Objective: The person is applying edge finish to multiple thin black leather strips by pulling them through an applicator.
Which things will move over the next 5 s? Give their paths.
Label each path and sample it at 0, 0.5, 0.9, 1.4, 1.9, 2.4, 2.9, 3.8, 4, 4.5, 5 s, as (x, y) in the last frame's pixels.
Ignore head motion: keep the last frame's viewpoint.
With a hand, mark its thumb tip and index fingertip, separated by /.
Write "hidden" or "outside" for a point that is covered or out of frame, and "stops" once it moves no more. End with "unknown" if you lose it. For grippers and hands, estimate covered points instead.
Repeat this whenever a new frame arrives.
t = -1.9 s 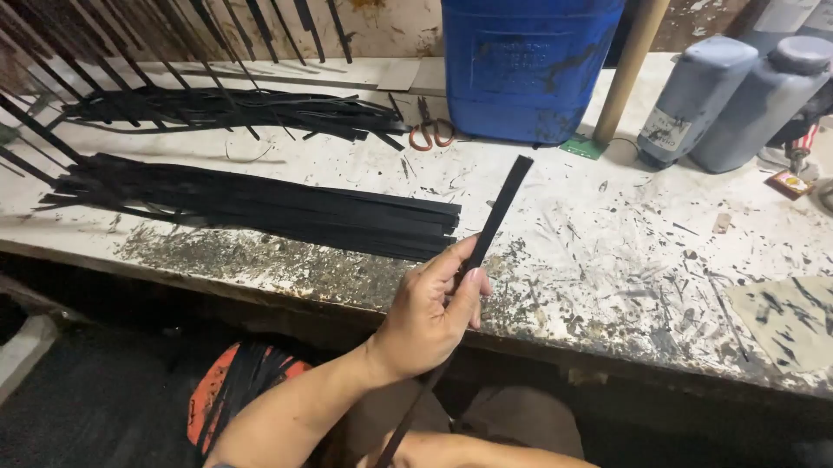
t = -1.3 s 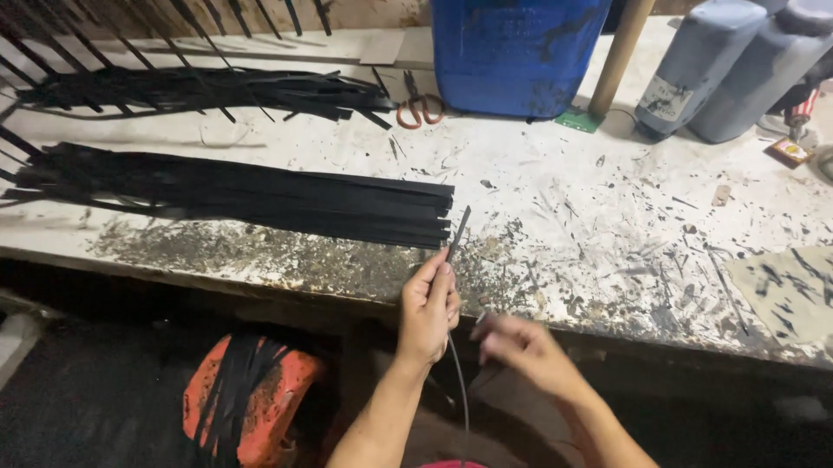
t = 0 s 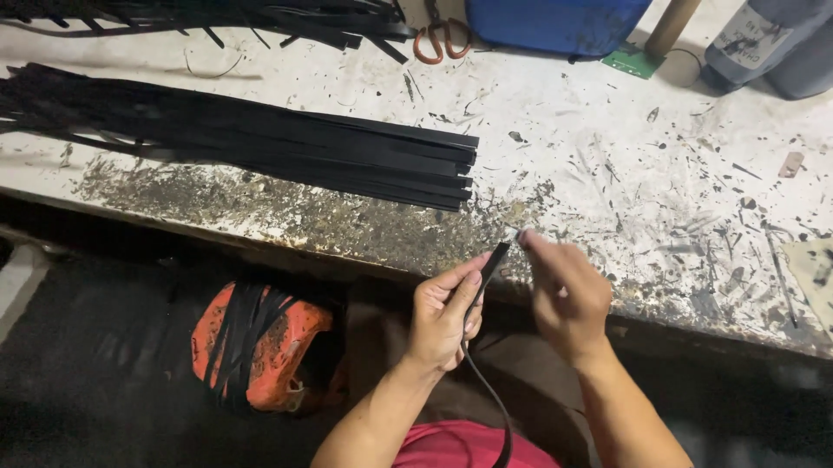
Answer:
thin black leather strip: (466, 351) (460, 347) (455, 345) (457, 348) (459, 348) (460, 344) (462, 344) (467, 329) stops
small brownish applicator pad: (522, 238) (521, 215) (502, 238) (517, 220) (526, 211) (453, 285) (460, 260) (492, 235) (516, 216) (519, 222) (465, 283)
right hand: (535, 256)/(521, 238) (536, 240)/(525, 213) (516, 259)/(503, 242) (529, 236)/(515, 215) (542, 226)/(528, 209) (481, 296)/(461, 287) (487, 278)/(468, 267) (514, 245)/(500, 240) (533, 232)/(519, 223) (533, 235)/(514, 227) (501, 294)/(472, 286)

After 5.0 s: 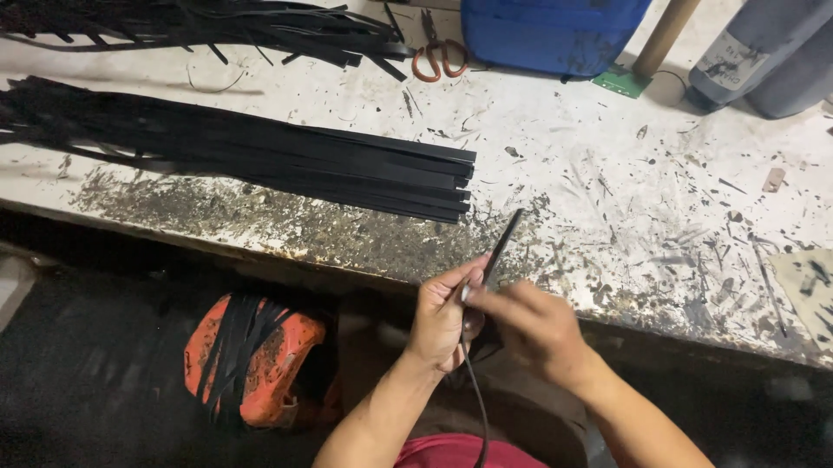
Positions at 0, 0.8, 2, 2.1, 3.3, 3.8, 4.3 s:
thin black leather strip: (465, 335) (464, 335) (466, 324) (468, 323) (474, 323) (471, 310) (479, 307)
small brownish applicator pad: (467, 294) (490, 251) (471, 278) (513, 234) (503, 245) (487, 264) (507, 229)
right hand: (502, 304)/(474, 296) (507, 271)/(492, 257) (495, 290)/(478, 285) (520, 254)/(503, 246) (514, 253)/(505, 247) (506, 259)/(499, 255) (510, 234)/(509, 228)

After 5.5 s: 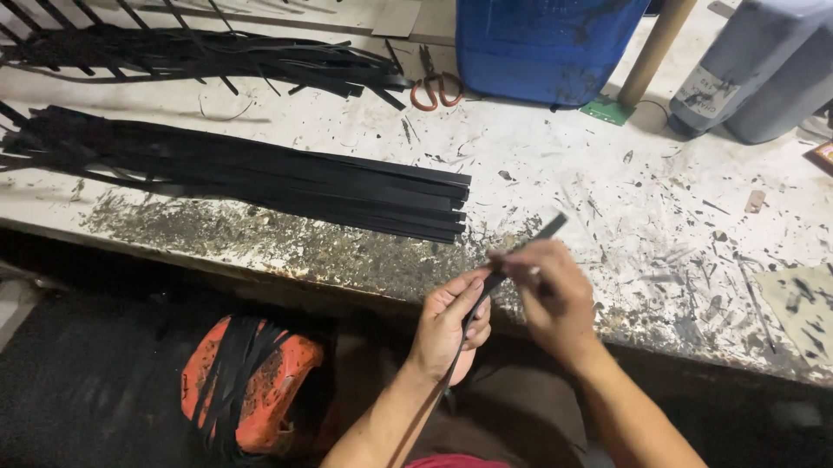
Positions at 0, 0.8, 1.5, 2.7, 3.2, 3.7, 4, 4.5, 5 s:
thin black leather strip: (469, 316) (455, 321) (482, 297) (482, 303) (476, 305) (467, 317) (471, 313) (479, 308) (488, 300)
small brownish applicator pad: (496, 259) (454, 295) (506, 228) (507, 242) (491, 267) (467, 293) (479, 279) (488, 265) (500, 256)
left hand: (481, 281)/(495, 268) (471, 273)/(487, 264) (480, 291)/(494, 261) (482, 294)/(494, 280) (480, 294)/(489, 279) (477, 304)/(487, 280) (479, 299)/(489, 285) (473, 309)/(483, 295) (476, 314)/(487, 300)
right hand: (507, 265)/(500, 263) (463, 308)/(457, 292) (515, 242)/(508, 228) (509, 245)/(503, 239) (496, 273)/(488, 266) (473, 298)/(464, 290) (485, 283)/(478, 276) (486, 267)/(480, 264) (505, 258)/(496, 255)

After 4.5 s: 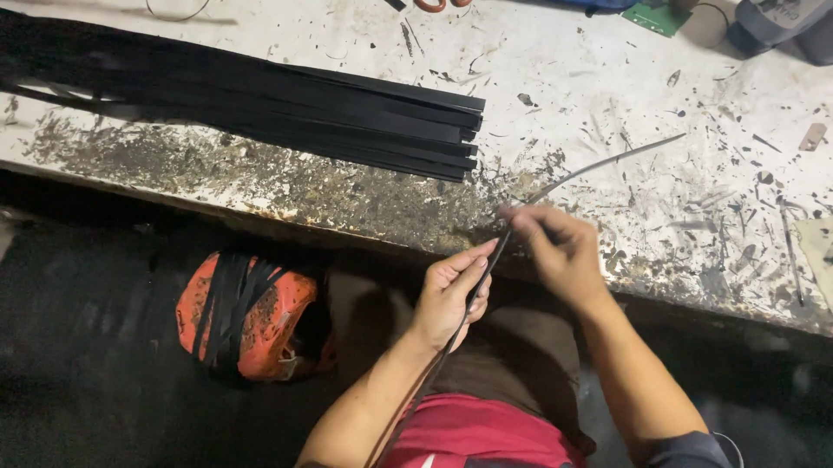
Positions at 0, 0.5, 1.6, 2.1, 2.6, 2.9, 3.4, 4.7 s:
thin black leather strip: (493, 260) (503, 251) (501, 256) (510, 241) (515, 239) (513, 245) (519, 233) (512, 246)
small brownish applicator pad: (509, 213) (523, 202) (511, 231) (482, 259) (531, 195) (525, 207) (495, 244) (518, 225)
left hand: (486, 260)/(497, 244) (488, 265)/(500, 248) (490, 261)/(501, 243) (490, 260)/(501, 242) (493, 258)/(506, 240) (497, 255)/(512, 239) (505, 253)/(516, 247) (498, 257)/(510, 239)
right hand: (507, 216)/(499, 212) (528, 206)/(518, 201) (512, 234)/(505, 229) (485, 263)/(477, 253) (532, 198)/(523, 193) (531, 214)/(521, 208) (500, 248)/(489, 241) (518, 229)/(514, 222)

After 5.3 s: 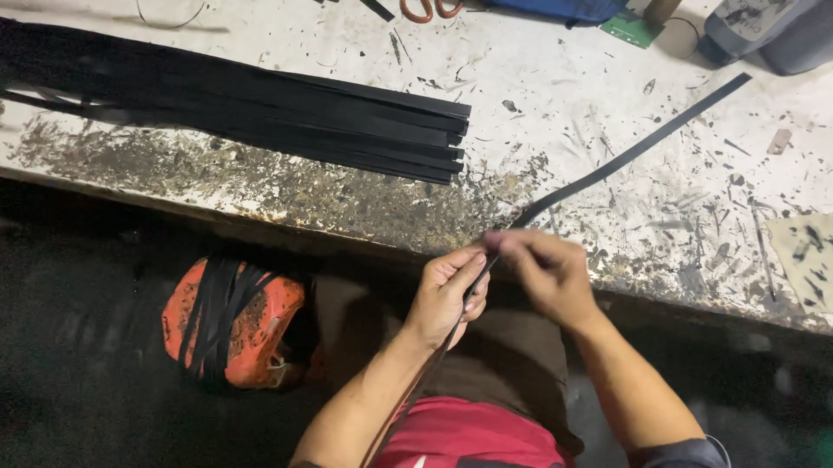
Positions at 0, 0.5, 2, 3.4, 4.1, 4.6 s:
small brownish applicator pad: (493, 239) (483, 242) (516, 213) (530, 210) (510, 214) (461, 266)
left hand: (485, 259)/(497, 244) (482, 263)/(493, 252) (485, 263)/(495, 240) (477, 259)/(487, 236) (456, 272)/(462, 243) (461, 272)/(473, 251)
right hand: (493, 243)/(487, 238) (483, 248)/(477, 243) (520, 221)/(511, 213) (536, 221)/(527, 209) (512, 222)/(508, 207) (462, 276)/(455, 256)

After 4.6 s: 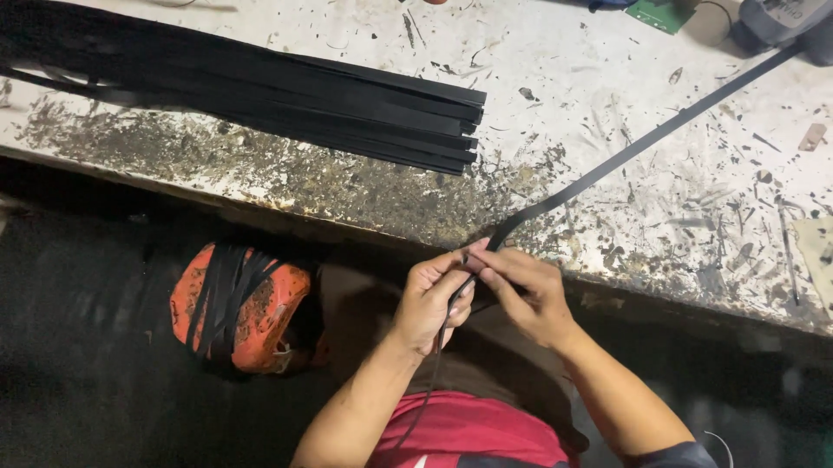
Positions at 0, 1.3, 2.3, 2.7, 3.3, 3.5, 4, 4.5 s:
thin black leather strip: (513, 224) (521, 180) (517, 175) (522, 177) (550, 174) (522, 169) (510, 164) (529, 156)
small brownish applicator pad: (472, 261) (472, 259) (494, 212) (509, 201) (521, 191) (471, 257) (493, 223) (497, 216)
left hand: (472, 267)/(485, 246) (477, 262)/(489, 239) (476, 251)/(487, 229) (476, 255)/(493, 237) stops
right hand: (473, 272)/(467, 251) (485, 271)/(475, 255) (503, 219)/(493, 212) (515, 210)/(502, 199) (526, 199)/(515, 195) (475, 264)/(466, 252) (498, 231)/(486, 222) (505, 226)/(494, 219)

